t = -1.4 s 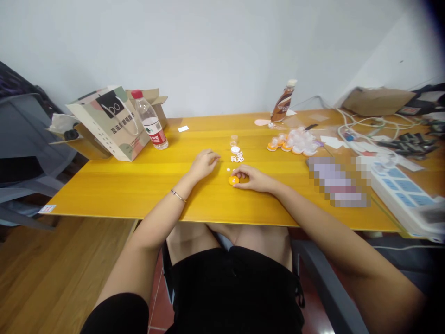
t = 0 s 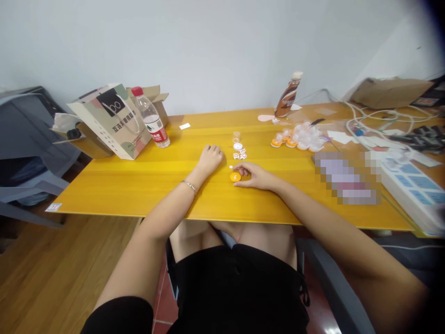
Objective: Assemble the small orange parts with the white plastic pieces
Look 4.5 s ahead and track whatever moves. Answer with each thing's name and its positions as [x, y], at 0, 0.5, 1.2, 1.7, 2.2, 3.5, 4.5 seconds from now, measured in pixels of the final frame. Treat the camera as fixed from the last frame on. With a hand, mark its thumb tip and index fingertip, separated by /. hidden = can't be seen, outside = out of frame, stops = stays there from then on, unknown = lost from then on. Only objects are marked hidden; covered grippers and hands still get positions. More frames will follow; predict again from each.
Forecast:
left hand: [219, 155]/[220, 158] [232, 170]/[232, 171] [235, 175]/[235, 176] [234, 173]/[234, 173] [234, 172]/[235, 172] [235, 176]/[235, 175] [234, 177]/[236, 176]

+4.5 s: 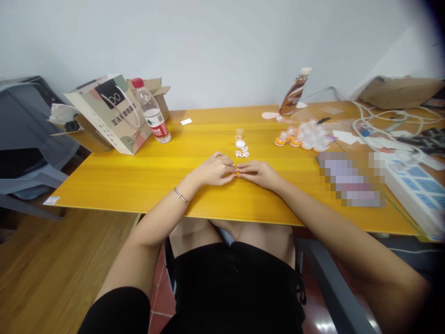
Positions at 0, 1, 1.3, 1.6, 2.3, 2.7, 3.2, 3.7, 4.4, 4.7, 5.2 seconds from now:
round orange plastic part: [237, 173] [237, 173] [237, 171] [238, 171] [244, 156] [244, 158] [245, 157] [245, 158] stops
left hand: [235, 175]/[237, 174] [236, 177]/[231, 176] [236, 170]/[234, 170] [237, 170]/[235, 170] [235, 161]/[238, 156] [234, 164]/[235, 165] [230, 160]/[232, 162] [239, 161]/[242, 160] [238, 163]/[238, 163] [238, 163]/[237, 164] [232, 154]/[234, 156]
right hand: [238, 176]/[234, 174] [239, 175]/[234, 176] [239, 175]/[233, 176] [239, 175]/[234, 176] [246, 157]/[248, 152] [245, 158]/[248, 154] [244, 160]/[244, 153] [242, 164]/[243, 155] [240, 166]/[240, 157] [241, 166]/[240, 157] [242, 165]/[243, 157]

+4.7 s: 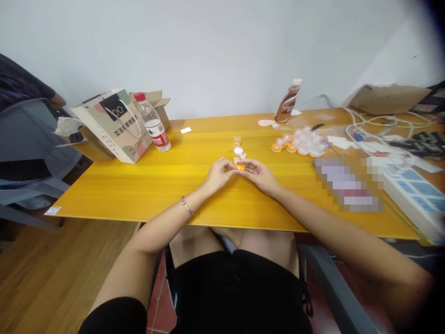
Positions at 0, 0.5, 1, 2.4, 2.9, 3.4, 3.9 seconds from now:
left hand: [237, 170]/[236, 171] [230, 161]/[233, 162] [234, 174]/[234, 175] [236, 166]/[234, 165] [235, 165]/[233, 164] [236, 169]/[235, 170] [236, 171]/[231, 167]

